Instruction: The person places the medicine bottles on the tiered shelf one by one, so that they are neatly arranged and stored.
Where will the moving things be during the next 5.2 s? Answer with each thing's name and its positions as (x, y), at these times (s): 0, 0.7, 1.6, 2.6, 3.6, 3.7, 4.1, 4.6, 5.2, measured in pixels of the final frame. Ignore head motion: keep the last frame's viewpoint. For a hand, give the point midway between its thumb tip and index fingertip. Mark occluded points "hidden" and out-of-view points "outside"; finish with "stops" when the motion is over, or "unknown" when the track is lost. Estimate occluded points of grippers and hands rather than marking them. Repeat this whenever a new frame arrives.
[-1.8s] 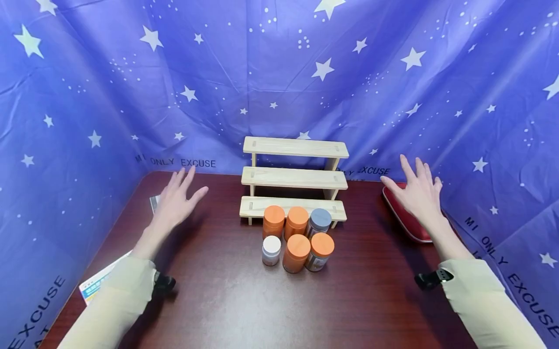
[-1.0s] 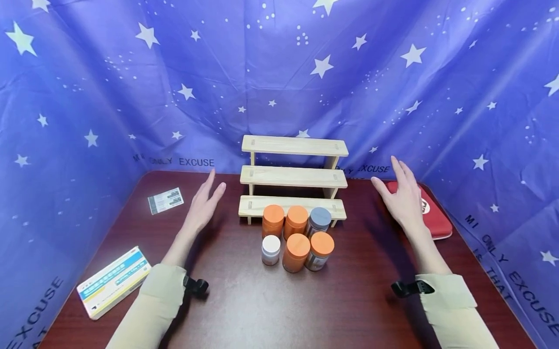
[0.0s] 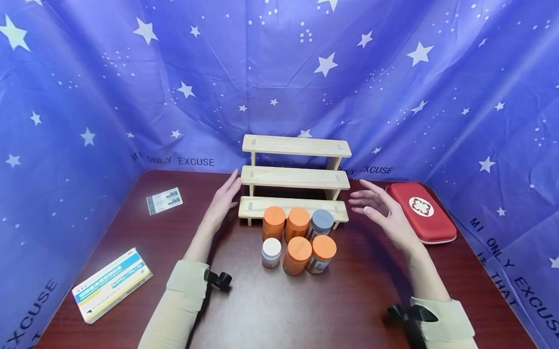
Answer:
clear medicine bottle with orange cap: (321, 255) (321, 255) (321, 255) (323, 254) (359, 223) (362, 216) (361, 184) (342, 149) (320, 126)
right hand: (368, 195) (349, 230) (330, 248) (329, 250) (369, 216) (371, 208) (371, 172) (353, 134) (326, 108)

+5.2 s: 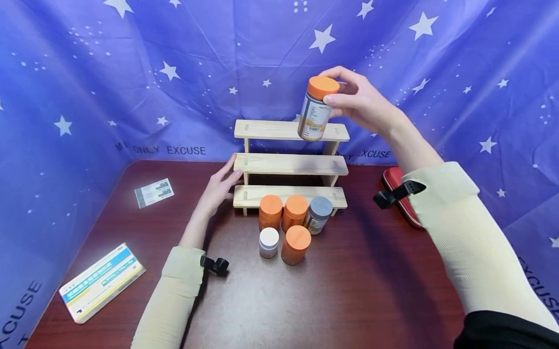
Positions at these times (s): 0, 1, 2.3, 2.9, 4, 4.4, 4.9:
clear medicine bottle with orange cap: (318, 109) (283, 94) (271, 108) stops
right hand: (324, 89) (285, 76) (273, 92) (279, 102) (328, 135) (335, 160) (332, 187)

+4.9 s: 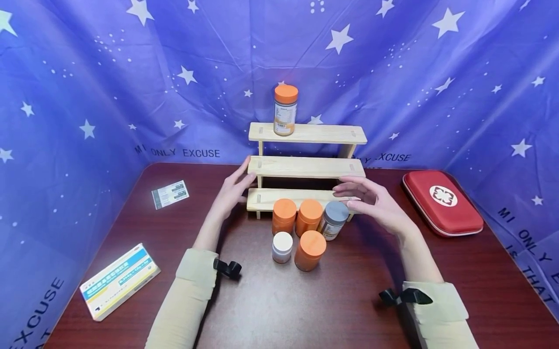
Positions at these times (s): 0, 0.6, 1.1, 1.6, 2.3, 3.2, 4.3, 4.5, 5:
clear medicine bottle with gray cap: (334, 220) (334, 220) (334, 220) (333, 221) (340, 216) (356, 191) (339, 112) (331, 106) (319, 101)
right hand: (348, 191) (343, 209) (338, 216) (336, 218) (346, 210) (364, 182) (346, 93) (336, 87) (322, 83)

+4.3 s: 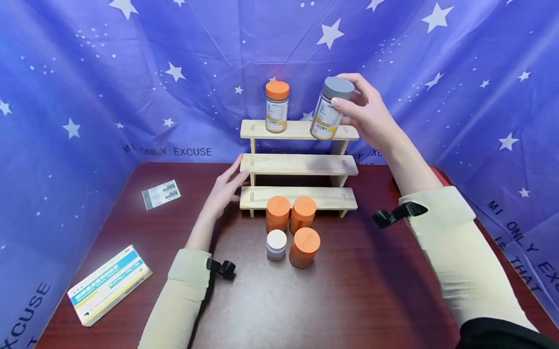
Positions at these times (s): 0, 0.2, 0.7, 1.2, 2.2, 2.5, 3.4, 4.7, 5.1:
clear medicine bottle with gray cap: (331, 109) (322, 102) (311, 97) (309, 106) stops
right hand: (338, 89) (328, 83) (314, 79) (311, 88) (309, 93) (311, 96) (337, 123) (343, 198) (332, 218)

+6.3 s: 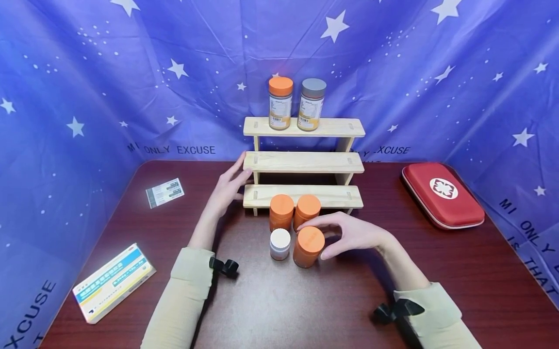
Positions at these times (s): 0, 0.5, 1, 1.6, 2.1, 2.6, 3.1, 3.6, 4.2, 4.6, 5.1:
solid orange medicine bottle: (308, 247) (308, 247) (310, 247) (323, 240) (343, 218) (353, 201) (360, 182) (370, 149) (368, 108) (361, 92) (354, 88)
right hand: (314, 244) (311, 244) (313, 245) (329, 238) (349, 212) (363, 192) (370, 169) (381, 133) (377, 90) (369, 72) (361, 70)

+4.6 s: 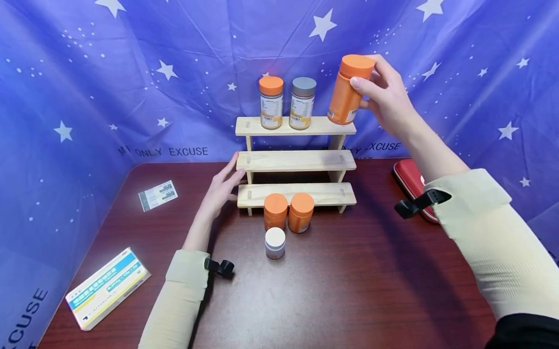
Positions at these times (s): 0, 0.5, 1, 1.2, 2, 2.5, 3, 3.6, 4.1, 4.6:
solid orange medicine bottle: (349, 90) (343, 86) (337, 94) (335, 97) (332, 103) stops
right hand: (357, 70) (349, 68) (343, 79) (340, 82) (336, 90) (336, 90) (342, 89) (354, 109) (357, 135) (346, 156)

